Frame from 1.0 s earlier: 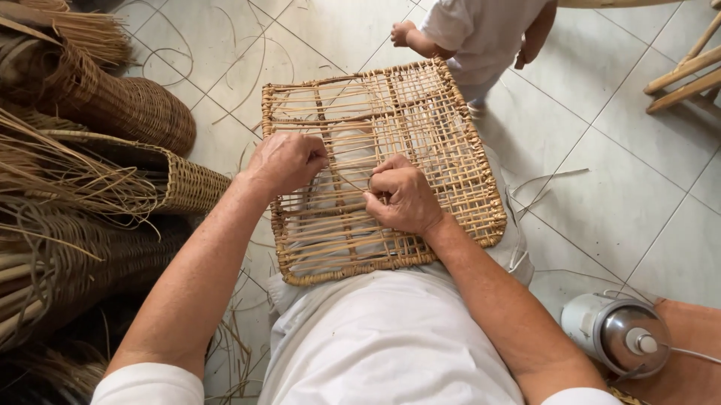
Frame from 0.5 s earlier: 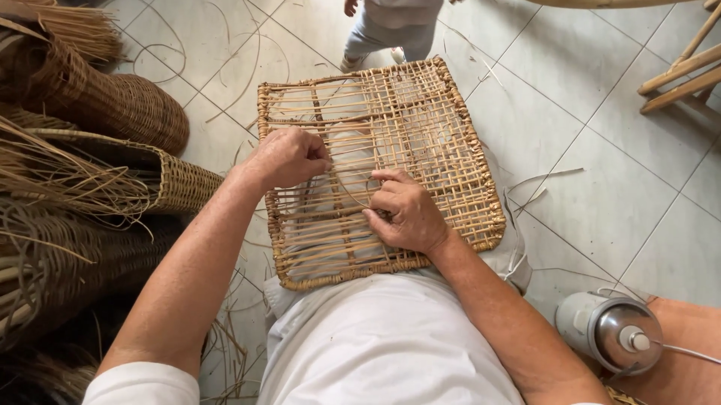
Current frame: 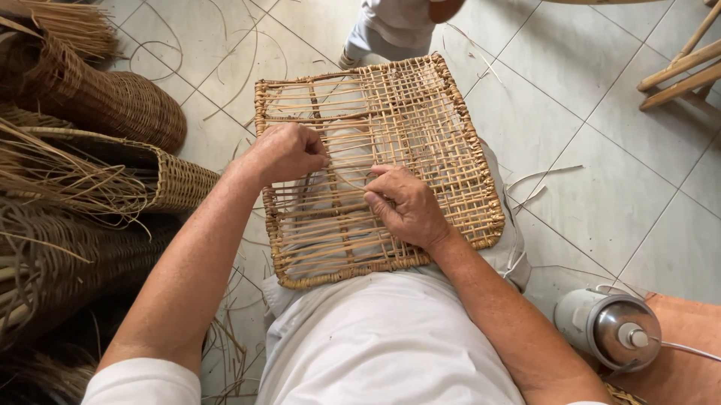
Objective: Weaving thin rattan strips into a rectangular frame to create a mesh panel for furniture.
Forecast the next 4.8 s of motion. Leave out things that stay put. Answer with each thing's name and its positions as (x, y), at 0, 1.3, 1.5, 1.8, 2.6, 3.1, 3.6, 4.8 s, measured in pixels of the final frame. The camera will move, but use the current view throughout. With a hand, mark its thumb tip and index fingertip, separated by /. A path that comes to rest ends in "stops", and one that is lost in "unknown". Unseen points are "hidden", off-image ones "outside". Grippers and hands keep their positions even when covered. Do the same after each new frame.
thin rattan weaving strip: (345, 181) (345, 176) (346, 174) (350, 173) (336, 161) (337, 167) (323, 165) (336, 167)
left hand: (322, 166)/(320, 164) (318, 173)/(324, 166) (319, 171)/(321, 165) (324, 167)/(326, 164) (320, 148)/(323, 134) (317, 158)/(318, 157) (302, 143)/(307, 133) (325, 175)/(325, 165)
right hand: (368, 193)/(366, 197) (372, 182)/(373, 188) (373, 182)/(374, 188) (372, 181)/(372, 186) (367, 178)/(362, 175) (370, 177)/(363, 172) (369, 174)/(359, 169) (357, 198)/(348, 167)

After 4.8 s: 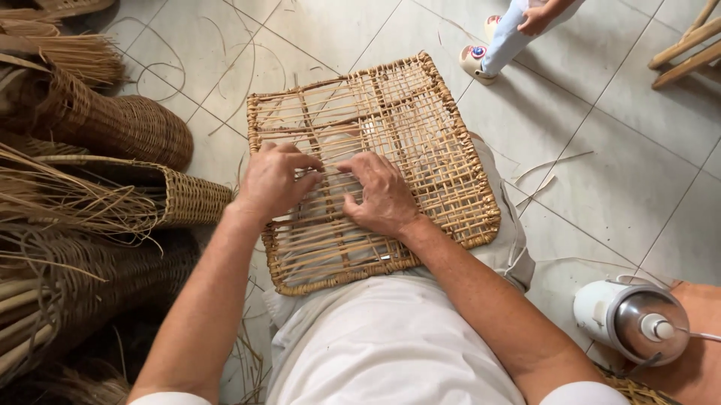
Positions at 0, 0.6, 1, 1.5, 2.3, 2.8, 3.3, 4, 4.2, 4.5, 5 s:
rectangular woven rattan panel: (371, 177) (366, 175) (370, 175) (371, 174) (369, 174) (434, 66) (383, 196) (397, 199) stops
thin rattan weaving strip: (327, 168) (338, 139) (355, 123) (356, 121) (344, 115) hidden hidden hidden hidden hidden hidden
left hand: (317, 177)/(316, 167) (343, 164)/(346, 143) (358, 149)/(363, 132) (360, 145)/(357, 134) (269, 149)/(257, 137) (370, 270)/(324, 187) (315, 325)/(331, 282) (390, 202)/(392, 193) (390, 200)/(391, 195) (389, 196)/(387, 194) (389, 194)/(386, 192)
right hand: (350, 197)/(339, 167) (356, 221)/(363, 177) (374, 221)/(371, 166) (373, 219)/(371, 169) (449, 141)/(470, 113) outside (419, 109)/(410, 96) (447, 205)/(442, 181) (446, 206)/(440, 182) (448, 202)/(436, 184) (445, 207)/(435, 192)

